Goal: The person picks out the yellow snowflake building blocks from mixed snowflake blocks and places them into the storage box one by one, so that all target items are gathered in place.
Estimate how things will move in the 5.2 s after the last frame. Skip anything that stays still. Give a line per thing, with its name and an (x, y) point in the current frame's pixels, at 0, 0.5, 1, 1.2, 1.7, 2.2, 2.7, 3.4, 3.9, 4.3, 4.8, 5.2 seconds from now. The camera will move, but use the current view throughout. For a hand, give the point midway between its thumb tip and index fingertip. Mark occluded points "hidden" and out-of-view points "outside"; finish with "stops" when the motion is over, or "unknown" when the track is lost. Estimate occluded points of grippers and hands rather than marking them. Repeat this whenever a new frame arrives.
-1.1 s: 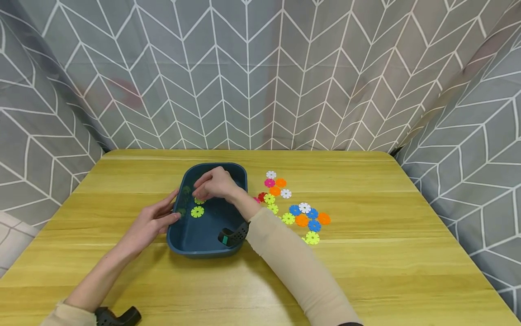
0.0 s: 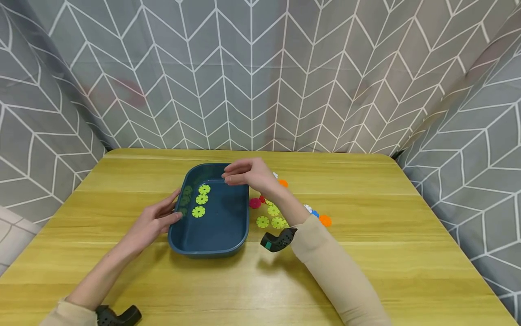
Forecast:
right hand: (222, 175) (248, 174) (262, 181) (266, 184) (271, 194) (273, 195) (269, 198) (271, 197) stops

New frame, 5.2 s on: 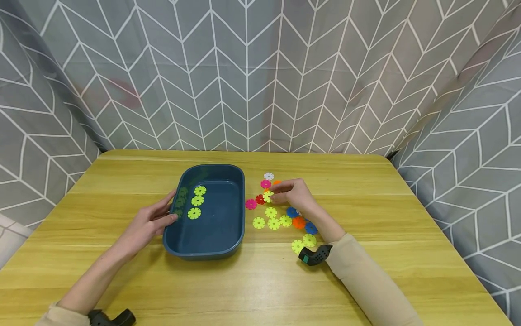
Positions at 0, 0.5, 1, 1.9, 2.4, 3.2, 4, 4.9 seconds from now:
yellow snowflake block: (268, 197) (266, 197) (262, 195) (254, 179) (240, 180) (212, 181) (194, 186) (188, 213)
right hand: (268, 195) (267, 195) (263, 193) (254, 177) (241, 178) (211, 177) (193, 183) (185, 209)

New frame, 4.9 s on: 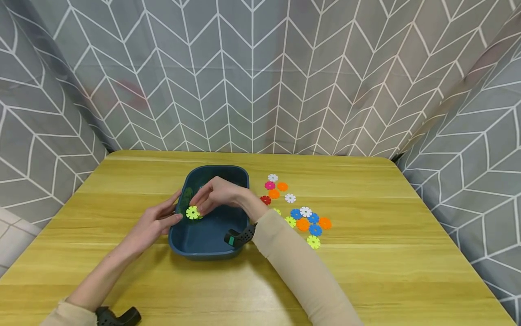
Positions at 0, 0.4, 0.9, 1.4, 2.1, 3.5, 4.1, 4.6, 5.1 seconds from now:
yellow snowflake block: (193, 213) (196, 225) stops
right hand: (190, 209) (191, 219) (191, 217) (189, 212) (190, 196) (270, 200) (279, 209) (275, 210) (273, 212)

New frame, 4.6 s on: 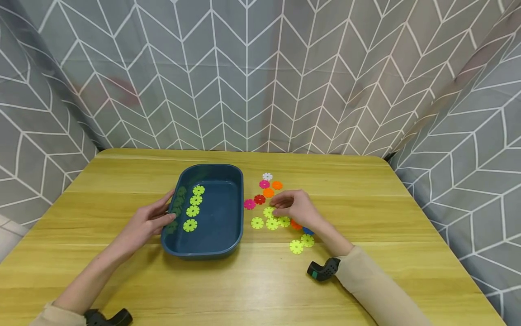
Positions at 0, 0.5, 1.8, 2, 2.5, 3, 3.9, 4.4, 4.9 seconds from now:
yellow snowflake block: (269, 212) (268, 212) (266, 213) (266, 213) (269, 211) (269, 209) (266, 208) (261, 202) (250, 198)
right hand: (269, 209) (267, 211) (264, 213) (263, 214) (264, 212) (265, 211) (264, 209) (258, 201) (248, 197)

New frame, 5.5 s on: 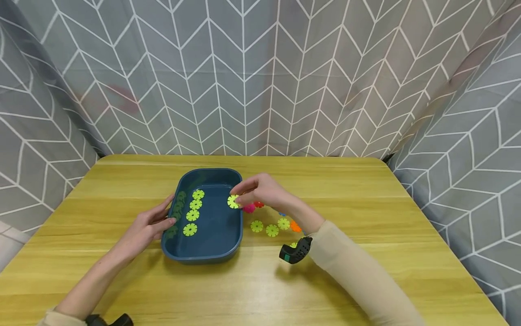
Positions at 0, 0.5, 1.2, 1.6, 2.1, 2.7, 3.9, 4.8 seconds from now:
yellow snowflake block: (234, 201) (212, 207) (192, 198) (185, 197) (183, 207) (182, 239) (187, 250) (187, 250)
right hand: (231, 198) (207, 203) (188, 194) (182, 193) (178, 204) (176, 233) (178, 240) (174, 221)

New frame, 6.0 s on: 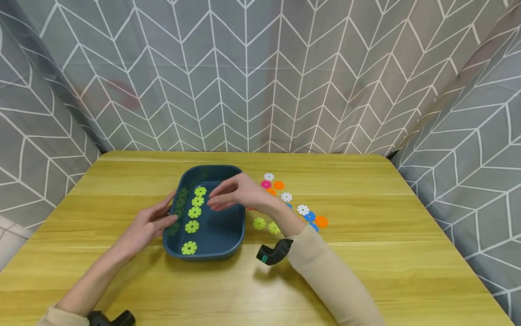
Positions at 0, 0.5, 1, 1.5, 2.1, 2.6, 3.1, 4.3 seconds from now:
right hand: (207, 201) (236, 199) (270, 201) (283, 211) (288, 217) (285, 220) (283, 222) (282, 215)

